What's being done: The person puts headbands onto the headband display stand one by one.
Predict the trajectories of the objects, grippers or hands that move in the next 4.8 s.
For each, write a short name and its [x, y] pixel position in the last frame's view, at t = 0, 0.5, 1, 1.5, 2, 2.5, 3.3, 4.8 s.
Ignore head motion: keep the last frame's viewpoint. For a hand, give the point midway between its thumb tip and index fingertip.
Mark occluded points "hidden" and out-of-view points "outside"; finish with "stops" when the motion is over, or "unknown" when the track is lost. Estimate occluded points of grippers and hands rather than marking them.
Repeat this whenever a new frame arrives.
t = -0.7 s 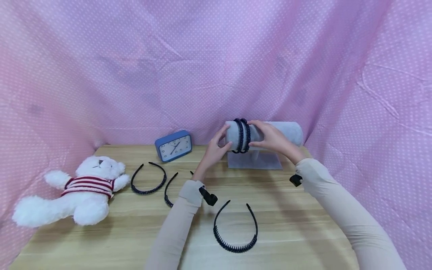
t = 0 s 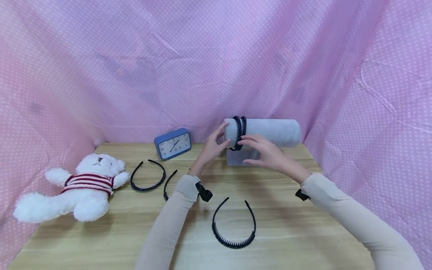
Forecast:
black toothed headband: [234, 245] [234, 245] [234, 245] [227, 232] [232, 210] [232, 198] [251, 176] [291, 152]
right hand: [240, 153] [224, 203] [232, 244] [235, 232] [240, 212] [240, 198] [252, 177] [296, 151]

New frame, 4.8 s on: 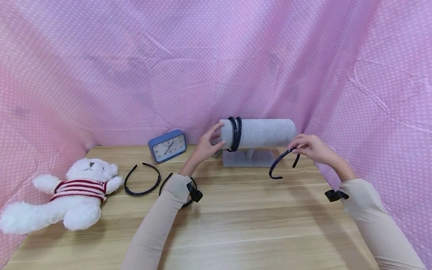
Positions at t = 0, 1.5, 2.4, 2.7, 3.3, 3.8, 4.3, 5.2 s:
black toothed headband: [287, 152] [290, 131] [288, 131] [286, 133] [289, 132] [292, 132] [293, 132] [277, 132]
right hand: [292, 151] [296, 125] [294, 126] [292, 128] [289, 133] [291, 130] [291, 131] [276, 132]

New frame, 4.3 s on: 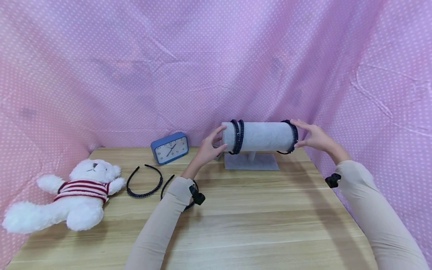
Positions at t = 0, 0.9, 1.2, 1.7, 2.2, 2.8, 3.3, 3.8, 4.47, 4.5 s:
black toothed headband: [295, 135] [280, 135] [277, 135] [275, 134] [276, 135] [268, 135] [258, 135] [252, 135] stops
right hand: [293, 134] [278, 135] [276, 134] [274, 137] [272, 137] [266, 134] [255, 134] [248, 133] [243, 133] [243, 133]

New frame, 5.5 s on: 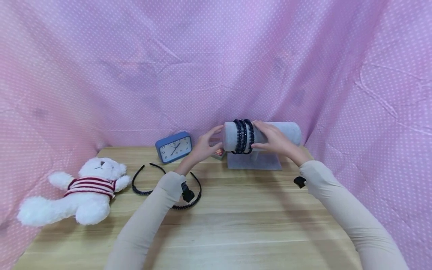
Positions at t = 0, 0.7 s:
left hand: [221, 135] [196, 152]
right hand: [253, 134] [272, 134]

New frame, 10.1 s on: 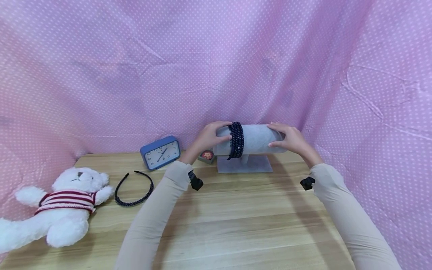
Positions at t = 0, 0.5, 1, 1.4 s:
left hand: [230, 130] [229, 130] [229, 130] [219, 128]

